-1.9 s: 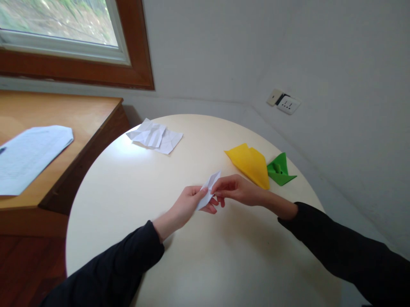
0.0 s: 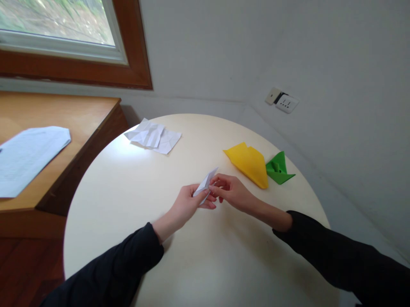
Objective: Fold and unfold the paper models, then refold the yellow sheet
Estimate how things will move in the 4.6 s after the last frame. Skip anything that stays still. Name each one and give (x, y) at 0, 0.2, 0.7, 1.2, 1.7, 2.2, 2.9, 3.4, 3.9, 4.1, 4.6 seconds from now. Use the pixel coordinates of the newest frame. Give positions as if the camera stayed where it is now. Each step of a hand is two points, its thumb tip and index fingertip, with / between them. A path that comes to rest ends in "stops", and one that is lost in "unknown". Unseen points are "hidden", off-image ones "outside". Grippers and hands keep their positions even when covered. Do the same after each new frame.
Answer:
left hand: (215, 189)/(215, 194) (213, 187)/(213, 192) (214, 189)/(215, 193) (215, 188)/(214, 193) (215, 189)/(214, 193) (216, 189)/(215, 190) (203, 180)/(204, 178) (210, 185)/(204, 181) (206, 182)/(198, 180) (206, 182)/(199, 181) (214, 190)/(210, 187)
right hand: (206, 188)/(210, 189) (210, 181)/(216, 180) (205, 185)/(213, 191) (207, 183)/(214, 191) (211, 180)/(213, 190) (213, 178)/(217, 188) (207, 187)/(208, 188) (207, 187)/(213, 184) (208, 187)/(209, 186) (209, 187)/(210, 188) (211, 189)/(210, 192)

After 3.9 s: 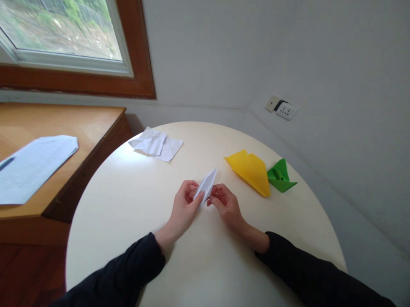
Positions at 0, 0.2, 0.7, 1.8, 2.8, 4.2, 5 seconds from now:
small white origami model: (206, 187) (206, 188) (212, 192) (214, 230) (215, 226) (217, 240) (219, 238)
left hand: (207, 190)/(199, 188) (207, 191)/(200, 189) (214, 198)/(211, 195) (217, 231)/(214, 227) (218, 235)/(214, 232) (220, 240)/(214, 234) (225, 244)/(218, 227)
right hand: (208, 196)/(210, 194) (209, 195)/(211, 196) (212, 198)/(210, 200) (214, 238)/(216, 233) (218, 230)/(216, 222) (218, 237)/(219, 228) (220, 233)/(216, 219)

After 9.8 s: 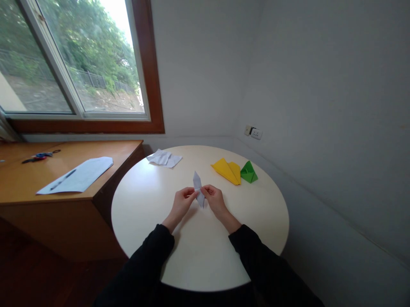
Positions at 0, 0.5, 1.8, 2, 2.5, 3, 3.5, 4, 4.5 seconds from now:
small white origami model: (199, 190) (197, 190) (196, 186) (196, 187) (196, 187) (197, 188) (195, 187) (191, 184) (190, 176)
left hand: (199, 192)/(199, 192) (198, 192)/(197, 189) (197, 190)/(196, 195) (197, 190)/(196, 196) (199, 190)/(191, 190) (198, 191)/(195, 190) (199, 191)/(195, 192) (196, 184)/(192, 189) (194, 175)/(188, 177)

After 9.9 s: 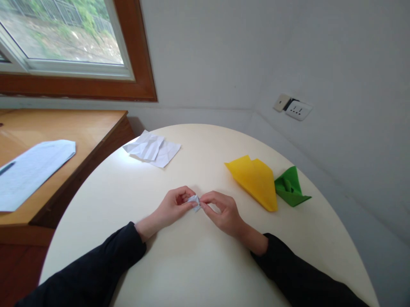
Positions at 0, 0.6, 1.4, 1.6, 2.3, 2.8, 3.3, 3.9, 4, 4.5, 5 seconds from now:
small white origami model: (195, 202) (193, 202) (187, 193) (189, 196) (195, 195) (197, 199) stops
left hand: (200, 202)/(195, 201) (199, 203)/(197, 202) (193, 190)/(191, 193) (196, 195)/(194, 193) (196, 195)/(193, 196) (198, 198)/(195, 199) (193, 192)/(189, 196) (189, 190)/(188, 193) (191, 191)/(189, 195) (193, 197)/(195, 199) (192, 191)/(189, 195)
right hand: (203, 204)/(200, 207) (200, 204)/(197, 205) (198, 215)/(192, 217) (196, 208)/(191, 209) (198, 203)/(197, 196) (201, 204)/(197, 205) (203, 206)/(197, 208) (203, 203)/(198, 208) (199, 202)/(202, 209) (195, 202)/(206, 198) (195, 200)/(206, 198)

